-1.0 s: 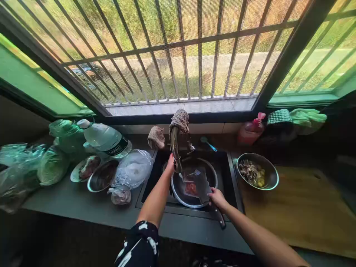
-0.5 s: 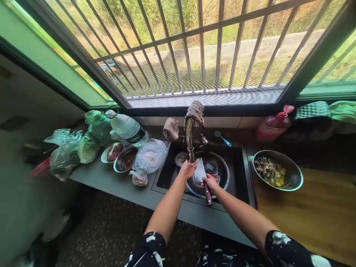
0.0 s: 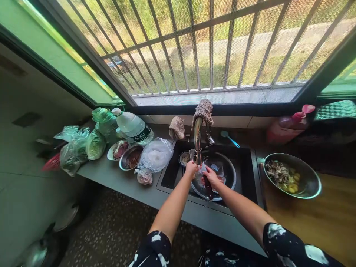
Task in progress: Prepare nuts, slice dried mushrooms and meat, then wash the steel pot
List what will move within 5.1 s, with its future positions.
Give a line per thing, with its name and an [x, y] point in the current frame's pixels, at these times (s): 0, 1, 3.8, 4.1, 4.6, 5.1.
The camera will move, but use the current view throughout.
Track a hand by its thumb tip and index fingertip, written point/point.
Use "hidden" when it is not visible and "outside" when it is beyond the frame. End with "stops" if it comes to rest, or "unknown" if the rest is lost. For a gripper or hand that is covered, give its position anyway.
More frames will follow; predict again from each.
cleaver with reddish wooden handle: [205, 178] [197, 174] outside stops
steel bowl of mushrooms and chestnuts: [291, 177] [291, 177] [304, 185] outside outside outside
left hand: [202, 162]/[200, 161] [193, 166]/[190, 167] [290, 194]/[283, 187] [330, 216]/[312, 205] [333, 225]/[314, 218] [323, 226]/[309, 221]
right hand: [202, 172]/[202, 167] [204, 181]/[199, 175] outside outside outside outside

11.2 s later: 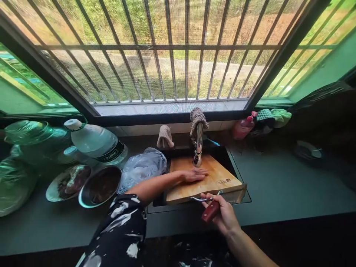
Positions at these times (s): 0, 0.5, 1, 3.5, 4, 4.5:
cleaver with reddish wooden handle: [222, 202] [221, 203] [218, 206] [234, 205] [238, 202] [252, 198]
rectangular wooden cutting board: [201, 180] [201, 180] [201, 181] [205, 182] [205, 181] [212, 186]
left hand: [202, 175]/[206, 172] [202, 175]/[205, 171] [201, 162]/[200, 166] [195, 162]/[196, 162] unknown
right hand: [213, 196]/[211, 197] [212, 196]/[210, 197] [211, 199]/[210, 199] [225, 199]/[226, 200] [230, 198]/[232, 199] [242, 196]/[246, 197]

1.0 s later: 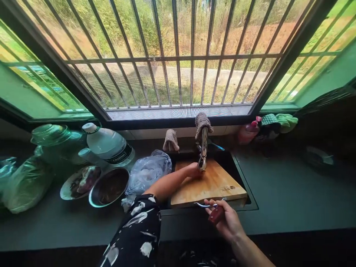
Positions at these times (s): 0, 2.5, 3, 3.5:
cleaver with reddish wooden handle: [224, 208] [239, 208] [244, 206] [258, 202]
rectangular wooden cutting board: [206, 184] [209, 185] [210, 184] [217, 189]
right hand: [216, 201]/[215, 201] [231, 202]/[231, 203] [235, 201]/[237, 203] [248, 200]/[252, 200]

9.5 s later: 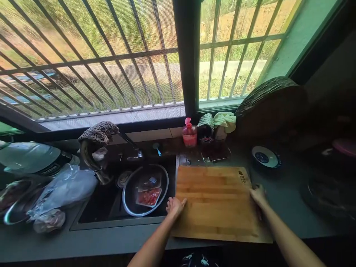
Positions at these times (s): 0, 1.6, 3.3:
cleaver with reddish wooden handle: [256, 202] [242, 195] [242, 195]
right hand: [251, 188]/[251, 185] [227, 155]/[228, 154] unknown

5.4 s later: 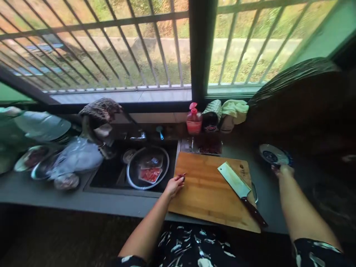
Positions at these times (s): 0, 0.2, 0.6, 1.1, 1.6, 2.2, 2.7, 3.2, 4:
cleaver with reddish wooden handle: [239, 189] [239, 189] [237, 184] [204, 180] [189, 181] [189, 180] [189, 179] [194, 186] [191, 184]
small dark red dried food pieces: [182, 176] [185, 179] [186, 181] [185, 181] [185, 181] [185, 182] [184, 181] [183, 181] [188, 180]
left hand: [184, 178]/[184, 177] [189, 179]/[187, 181] [188, 185]/[184, 182] [186, 181]/[188, 180] [185, 182]/[187, 180] [186, 182]/[188, 181] [185, 182]/[188, 181] [180, 186]/[181, 179] [188, 179]/[188, 179]
right hand: [278, 164]/[279, 163] [259, 171]/[258, 174] [239, 194]/[243, 190] [211, 188]/[210, 190] [194, 193]/[194, 193] [193, 191]/[193, 192] [194, 191]/[194, 192] [198, 196]/[198, 198] [195, 199]/[195, 199]

